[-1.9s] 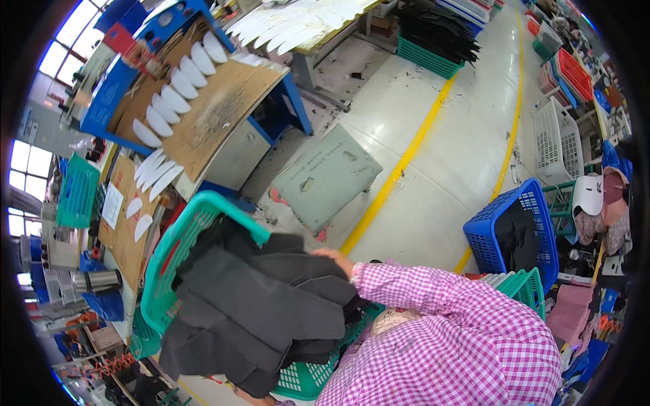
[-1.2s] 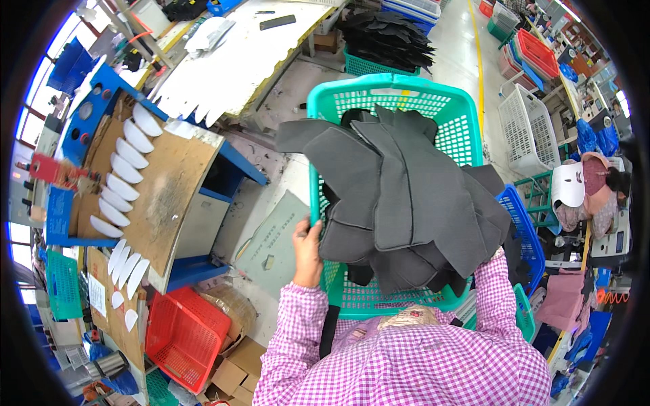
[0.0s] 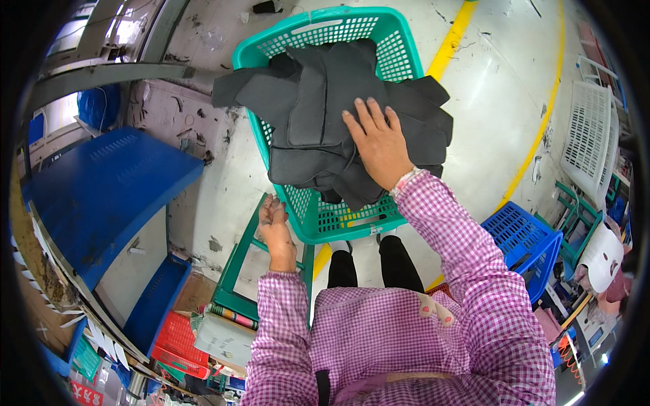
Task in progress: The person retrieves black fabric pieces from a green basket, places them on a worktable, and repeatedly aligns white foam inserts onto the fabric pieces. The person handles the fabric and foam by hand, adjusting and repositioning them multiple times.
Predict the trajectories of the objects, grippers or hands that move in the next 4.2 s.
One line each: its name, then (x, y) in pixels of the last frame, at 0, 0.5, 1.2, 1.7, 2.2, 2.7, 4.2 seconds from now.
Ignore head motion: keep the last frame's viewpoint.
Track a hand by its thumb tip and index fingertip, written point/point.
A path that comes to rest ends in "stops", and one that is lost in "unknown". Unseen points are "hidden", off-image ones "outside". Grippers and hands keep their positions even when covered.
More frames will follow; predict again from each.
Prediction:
black fabric piece with white collar: (330, 101) (402, 96) (395, 247) (360, 285) (339, 277) (343, 287) (447, 187)
left hand: (279, 204)/(271, 195) (328, 197)/(335, 188) (329, 271)/(328, 238) (324, 279)/(311, 260) (302, 297)/(298, 268) (336, 302)/(324, 289) (468, 240)/(483, 201)
right hand: (365, 141)/(352, 117) (512, 100)/(489, 82) (445, 259)/(434, 230) (406, 277)/(388, 252) (377, 259)/(352, 226) (338, 178)/(329, 132) (510, 172)/(467, 146)

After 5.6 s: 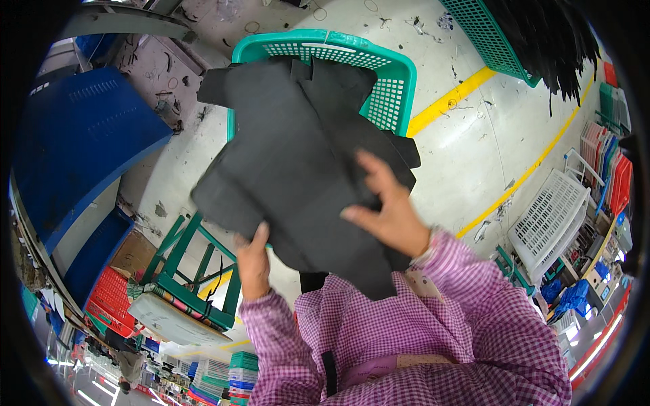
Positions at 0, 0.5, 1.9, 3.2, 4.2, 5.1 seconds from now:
stack of black fabric pieces: hidden (343, 142) (333, 140) (306, 249) (324, 259) (321, 270)
left hand: (266, 220)/(252, 205) (324, 136)/(288, 135) (323, 153)/(286, 147) (323, 280)/(314, 270) (332, 290)/(325, 284) (321, 311)/(323, 295)
right hand: (353, 213)/(364, 158) (358, 126)/(383, 107) (368, 125)/(382, 122) (306, 119)/(288, 86) (290, 196)/(290, 179) (309, 300)/(306, 292)

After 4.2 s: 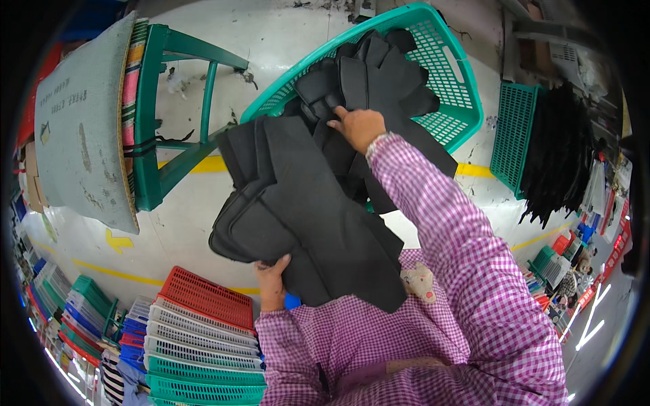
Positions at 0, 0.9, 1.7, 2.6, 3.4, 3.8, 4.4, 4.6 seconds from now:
stack of black fabric pieces: (300, 213) (294, 221) (296, 222) (290, 221) (295, 221) (290, 221) stops
left hand: (288, 253)/(277, 243) (253, 274)/(264, 256) (284, 262)/(272, 251) (289, 265)/(275, 254) (291, 256)/(272, 239) (270, 274)/(262, 253) (284, 267)/(269, 256) (284, 268)/(270, 256)
right hand: (329, 122)/(339, 111) (269, 246)/(266, 235) (349, 129)/(373, 93) (373, 72)/(351, 55) (355, 231)/(351, 221) (272, 277)/(250, 278) (392, 94)/(376, 67) (408, 99)/(396, 82)

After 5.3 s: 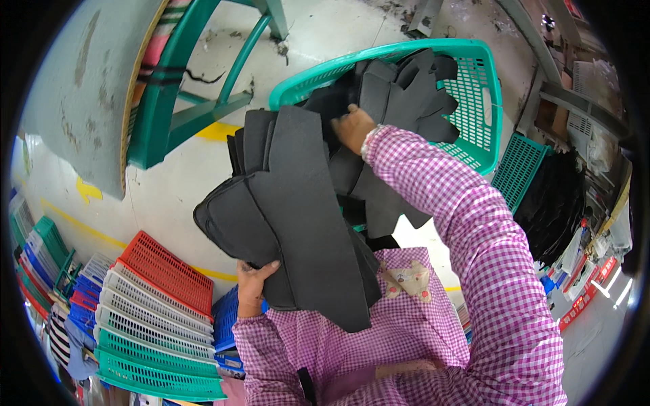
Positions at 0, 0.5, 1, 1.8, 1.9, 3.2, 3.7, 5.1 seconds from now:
stack of black fabric pieces: (287, 218) (303, 216) (297, 216) outside outside hidden hidden hidden
left hand: (277, 262)/(258, 245) (288, 251)/(262, 233) (290, 235)/(277, 224) outside outside unknown
right hand: (348, 134)/(343, 129) (461, 206)/(462, 201) (272, 254)/(244, 234) outside/(145, 368) outside/(132, 372) unknown

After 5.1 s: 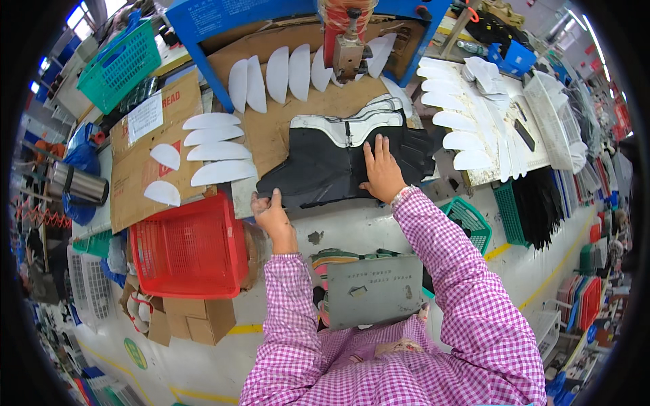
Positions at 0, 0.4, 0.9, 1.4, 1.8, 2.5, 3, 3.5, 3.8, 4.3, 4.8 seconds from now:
stack of black fabric pieces: (361, 152) (375, 147) stops
black fabric piece with white collar: (340, 160) (335, 161) (336, 158) (344, 164) (350, 161) (262, 230) (314, 251) (299, 265) (290, 281) (299, 300) (319, 270)
left hand: (277, 188)/(260, 189) (278, 184)/(272, 174) (294, 182)/(285, 175) (286, 189)/(283, 192) (262, 252)/(264, 249) (249, 289)/(243, 265) (301, 308)/(280, 290) (265, 327)/(255, 308) (262, 351)/(242, 325) (250, 370)/(234, 337) (299, 313)/(293, 287)
right hand: (363, 185)/(367, 144) (338, 170)/(345, 140) (324, 175)/(328, 151) (369, 202)/(371, 200) (373, 175)/(371, 182) (311, 245)/(302, 229) (371, 248)/(377, 225) (407, 251)/(387, 235) (389, 262)/(385, 244) (405, 276)/(394, 252) (409, 278)/(391, 274)

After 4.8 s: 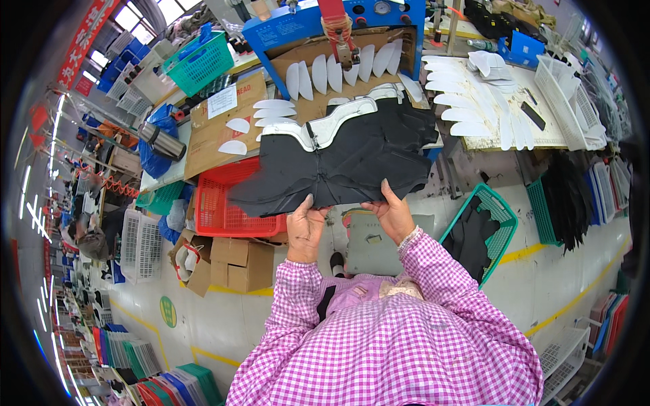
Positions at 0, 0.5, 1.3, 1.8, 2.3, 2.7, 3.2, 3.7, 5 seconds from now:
black fabric piece with white collar: (323, 164) (286, 155) (275, 138) (232, 144) (184, 203) (173, 236) (97, 280) (87, 275) (133, 225)
left hand: (308, 196)/(308, 182) (273, 177)/(277, 167) (259, 157)/(264, 150) (221, 169)/(222, 159) (187, 227)/(187, 216) (182, 252)/(178, 248) (109, 267)/(108, 270) (95, 258)/(92, 263) (134, 245)/(135, 237)
right hand: (385, 181)/(374, 180) (353, 175)/(354, 186) (334, 163)/(330, 169) (288, 147)/(285, 149) (224, 185)/(224, 181) (212, 209)/(211, 208) (250, 209)/(254, 208) (325, 214)/(329, 214) (302, 218)/(307, 217)

